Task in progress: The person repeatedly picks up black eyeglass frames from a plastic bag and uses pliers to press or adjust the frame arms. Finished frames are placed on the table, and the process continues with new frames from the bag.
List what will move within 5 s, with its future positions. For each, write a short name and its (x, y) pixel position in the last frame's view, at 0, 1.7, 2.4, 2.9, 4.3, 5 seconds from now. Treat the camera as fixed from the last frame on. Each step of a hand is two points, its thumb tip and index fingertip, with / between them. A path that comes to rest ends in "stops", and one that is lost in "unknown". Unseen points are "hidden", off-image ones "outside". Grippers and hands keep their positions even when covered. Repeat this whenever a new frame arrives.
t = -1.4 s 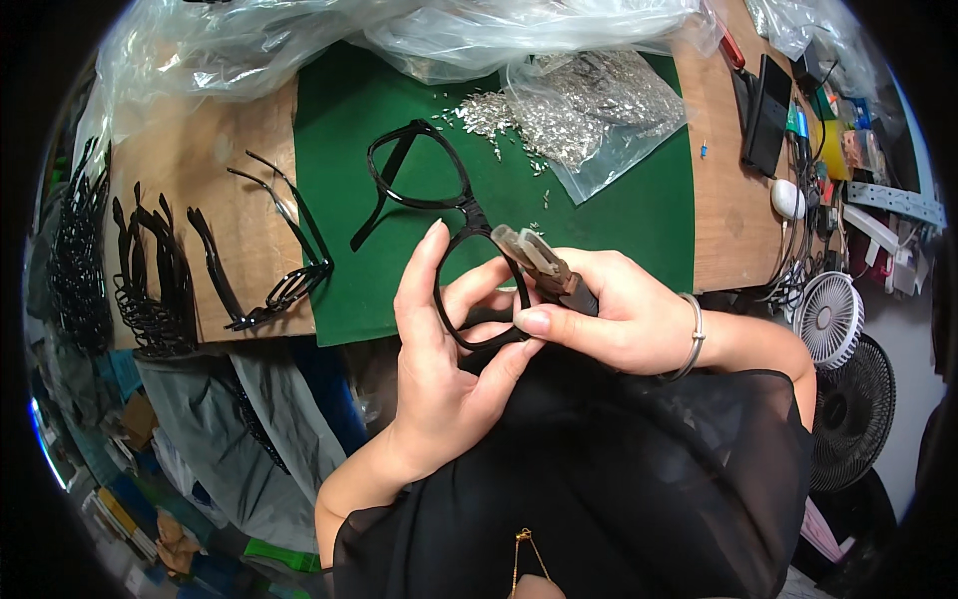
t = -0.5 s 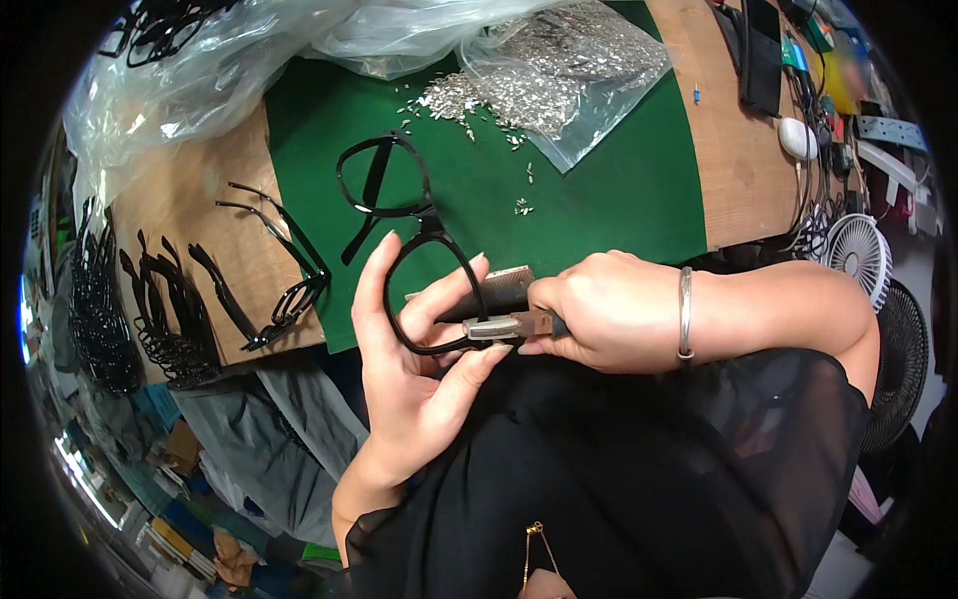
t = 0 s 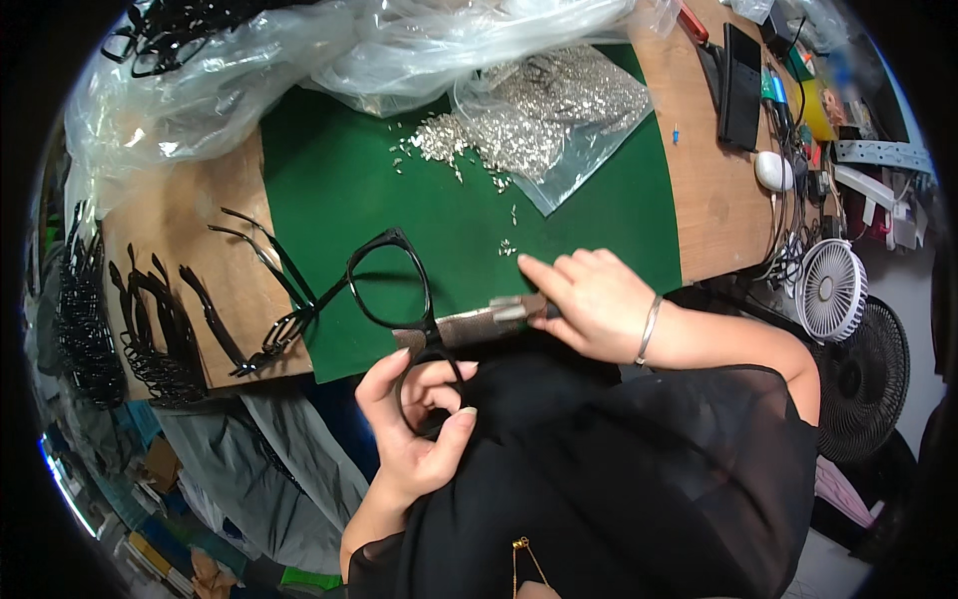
metal pliers: (531, 307) (492, 378) (524, 310) (529, 281) (509, 225) (549, 296)
black eyeglass frame: (430, 332) (443, 414) (377, 350) (288, 315) (273, 332) (273, 332)
black eyeglass frame: hidden hidden hidden hidden (394, 284) (415, 258)
left hand: (473, 409)/(397, 340) (468, 454)/(456, 395) (384, 377)/(375, 343) (317, 301)/(282, 266) (468, 381)/(350, 302) (503, 348)/(384, 281)
right hand: (543, 315)/(536, 262) (497, 393)/(491, 367) (518, 350)/(527, 315) (513, 319)/(517, 296) (521, 247)/(527, 231) (503, 338)/(506, 327)

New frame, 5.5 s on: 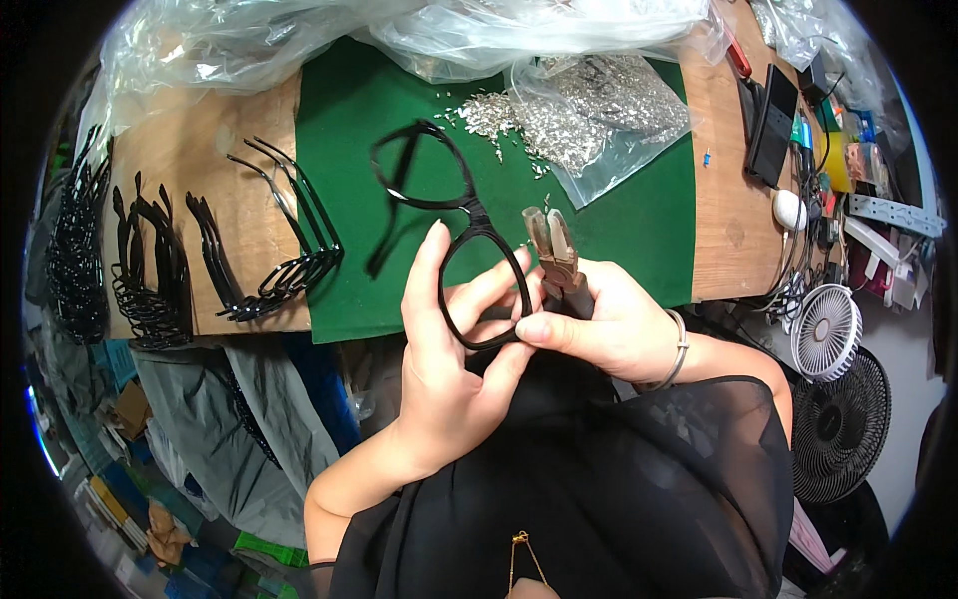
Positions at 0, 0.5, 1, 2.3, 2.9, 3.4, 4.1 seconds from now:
metal pliers: (560, 270) (530, 352) (523, 344) (573, 262) (563, 317) (527, 355) (546, 271)
black eyeglass frame: (476, 214) (449, 241) (464, 236) (491, 332) (457, 367) (482, 392) (330, 268)
left hand: (529, 338)/(430, 232) (499, 370)/(403, 253) (499, 358)/(419, 244) (520, 367)/(493, 302) (490, 414)/(479, 341) (489, 414)/(495, 368) (352, 296)/(341, 253)
right hand: (521, 328)/(523, 317) (533, 385)/(547, 355) (537, 373)/(558, 341) (514, 300)/(520, 287) (538, 348)/(539, 315) (527, 363)/(532, 335) (525, 303)/(530, 276)

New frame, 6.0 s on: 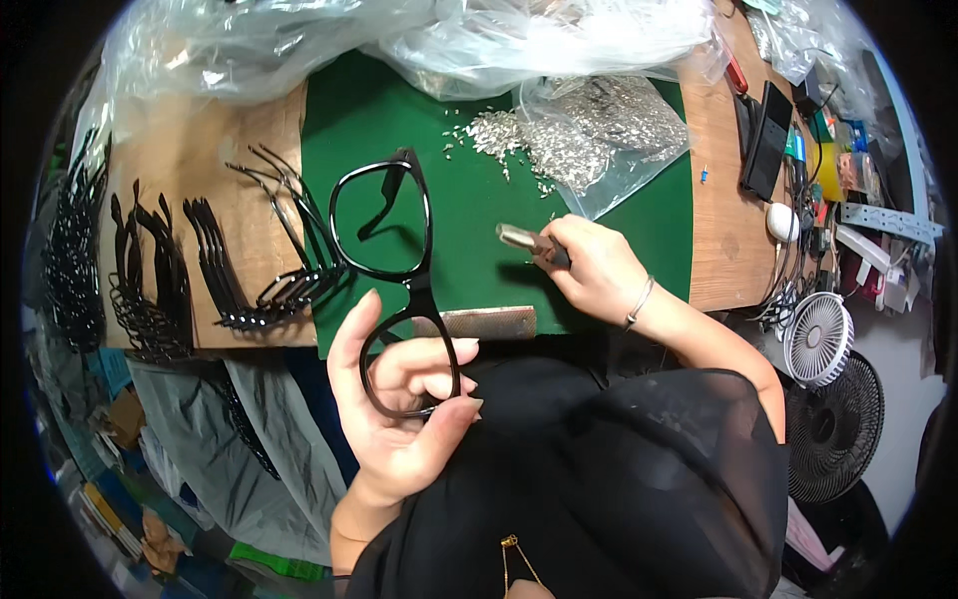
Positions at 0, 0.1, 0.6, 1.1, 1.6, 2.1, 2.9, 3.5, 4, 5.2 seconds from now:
metal pliers: (540, 247) (536, 245) (617, 277) (610, 277) (563, 370) (543, 361) (518, 256) (564, 281) (556, 272) (520, 362)
black eyeglass frame: (421, 292) (421, 293) (480, 232) (511, 232) (481, 259) (484, 255) (490, 344) (503, 338) (496, 345) (477, 404)
left hand: (483, 392)/(383, 292) (474, 402)/(360, 295) (538, 349)/(442, 242) (561, 339)/(485, 243) (525, 389)/(437, 269) (523, 380)/(444, 263) (508, 433)/(462, 308) (532, 359)/(501, 303) (525, 376)/(500, 313) (483, 412)/(492, 382)
right hand: (545, 268)/(545, 249) (544, 265)/(547, 247) (561, 316)/(565, 307) (564, 326)/(561, 313) (559, 407)/(566, 374) (558, 389)/(579, 359) (535, 269)/(539, 252) (523, 305)/(531, 299) (514, 308)/(518, 302) (521, 361)/(525, 338)

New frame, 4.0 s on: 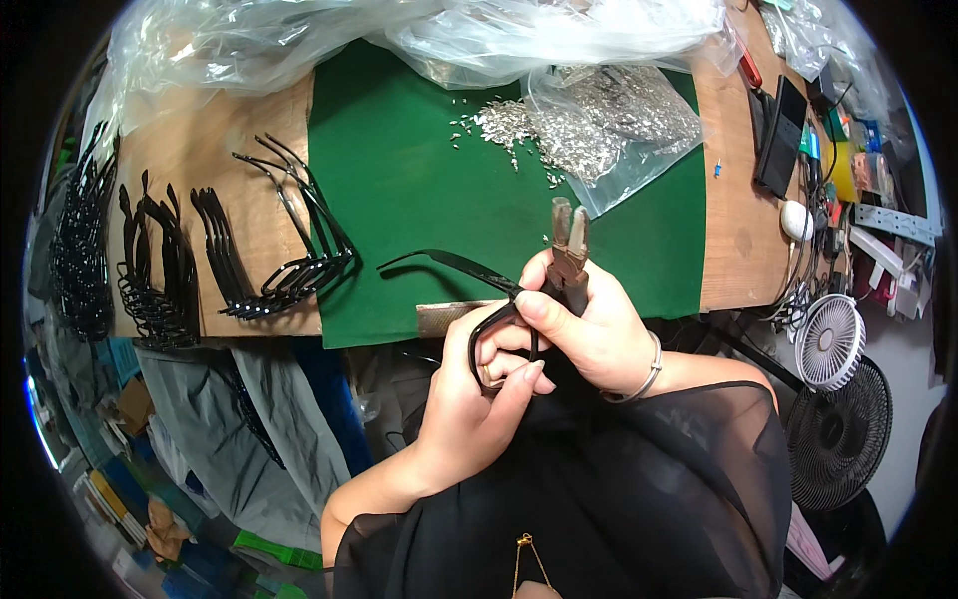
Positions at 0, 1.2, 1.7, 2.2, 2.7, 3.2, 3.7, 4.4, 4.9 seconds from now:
metal pliers: (567, 262) (528, 354) (541, 289) (547, 280) (558, 269) (567, 246) (562, 294) (555, 235) (589, 254)
black eyeglass frame: (503, 335) (481, 396) (341, 266) (273, 316) hidden hidden hidden hidden hidden
stack of black eyeglass frames: (290, 291) (290, 291) (290, 291) (278, 317) (147, 268) (141, 278) stops
left hand: (532, 369)/(509, 303) (487, 405)/(497, 374) (366, 290)/(355, 253) (282, 335)/(279, 290) (151, 283)/(154, 260) (239, 132)/(248, 79) unknown
right hand: (522, 297)/(527, 292) (528, 353)/(533, 329) (533, 312)/(542, 286) (540, 301)/(543, 278) (547, 297)/(552, 271) (545, 271)/(554, 254) (563, 296)/(560, 277) (560, 249)/(562, 230) (562, 288)/(565, 267)

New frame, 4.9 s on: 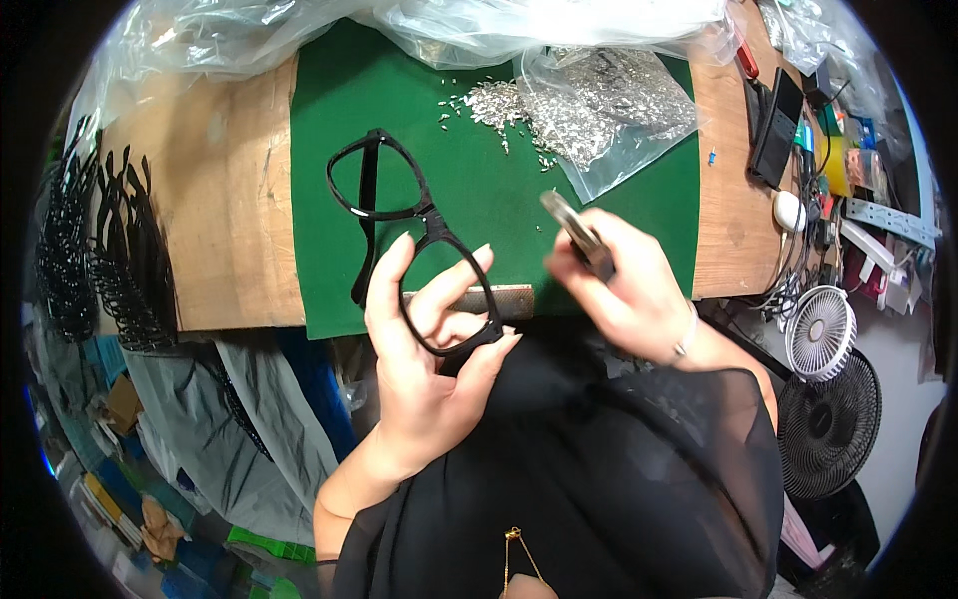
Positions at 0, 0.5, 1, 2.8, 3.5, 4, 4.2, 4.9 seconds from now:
metal pliers: (584, 240) (575, 255) (581, 278) (555, 259) (559, 263) (527, 355) (531, 351) (542, 278)
black eyeglass frame: (434, 225) (460, 224) (448, 222) (445, 330) (470, 349) (478, 395) (480, 398) (326, 274)
left hand: (508, 341)/(401, 238) (528, 330)/(435, 249) (523, 347)/(406, 233) (474, 363)/(458, 327) (501, 393)/(484, 314) (492, 425)/(493, 369) (487, 409)/(495, 373) (362, 269)/(332, 216)
right hand: (555, 275)/(559, 253) (529, 313)/(531, 301) (540, 339)/(525, 318) (532, 283)/(536, 263) (511, 321)/(513, 297) (532, 361)/(529, 339) (525, 354)/(536, 329) (535, 296)/(543, 272)

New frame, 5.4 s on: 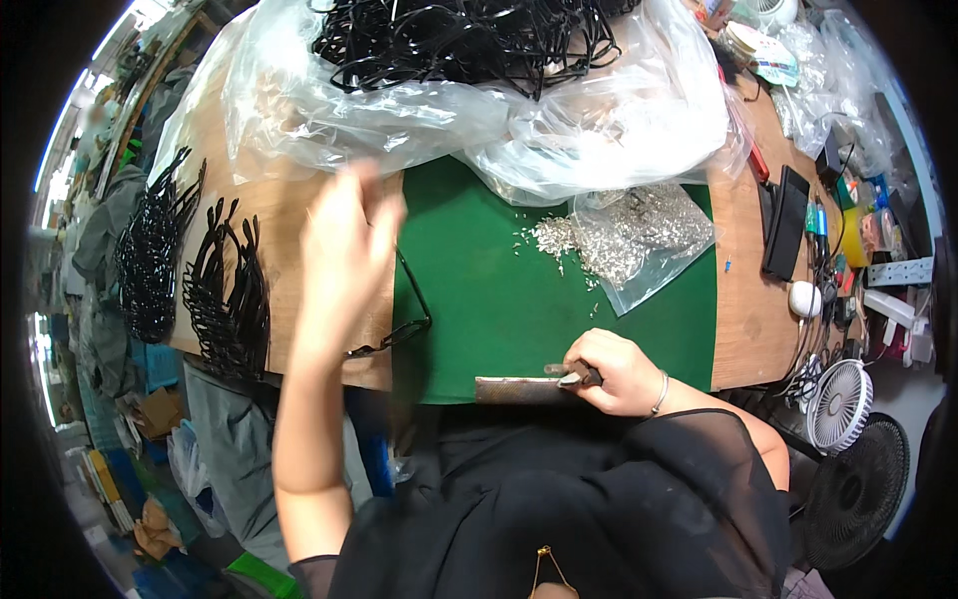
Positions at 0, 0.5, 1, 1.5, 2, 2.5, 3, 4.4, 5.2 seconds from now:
metal pliers: (578, 374) (576, 392) (611, 331) (594, 308) (625, 377) (607, 371) (578, 423) (588, 333) (603, 386)
black eyeglass frame: hidden (251, 5) (521, 338) (520, 333) (543, 319) (558, 323) (536, 328) (536, 396) (514, 423)
left hand: (390, 203)/(368, 174) (198, 9)/outside (543, 426)/(501, 359) (540, 411)/(482, 335) (575, 406)/(523, 328) (576, 421)/(525, 324) (567, 430)/(496, 327) (552, 422)/(538, 379) (535, 449)/(528, 400)
right hand: (570, 383)/(570, 368) (582, 389)/(576, 374) (615, 350)/(613, 316) (598, 325)/(608, 313) (585, 395)/(589, 390) (575, 409)/(577, 402) (577, 446)/(588, 422) (587, 352)/(596, 339) (573, 410)/(579, 386)

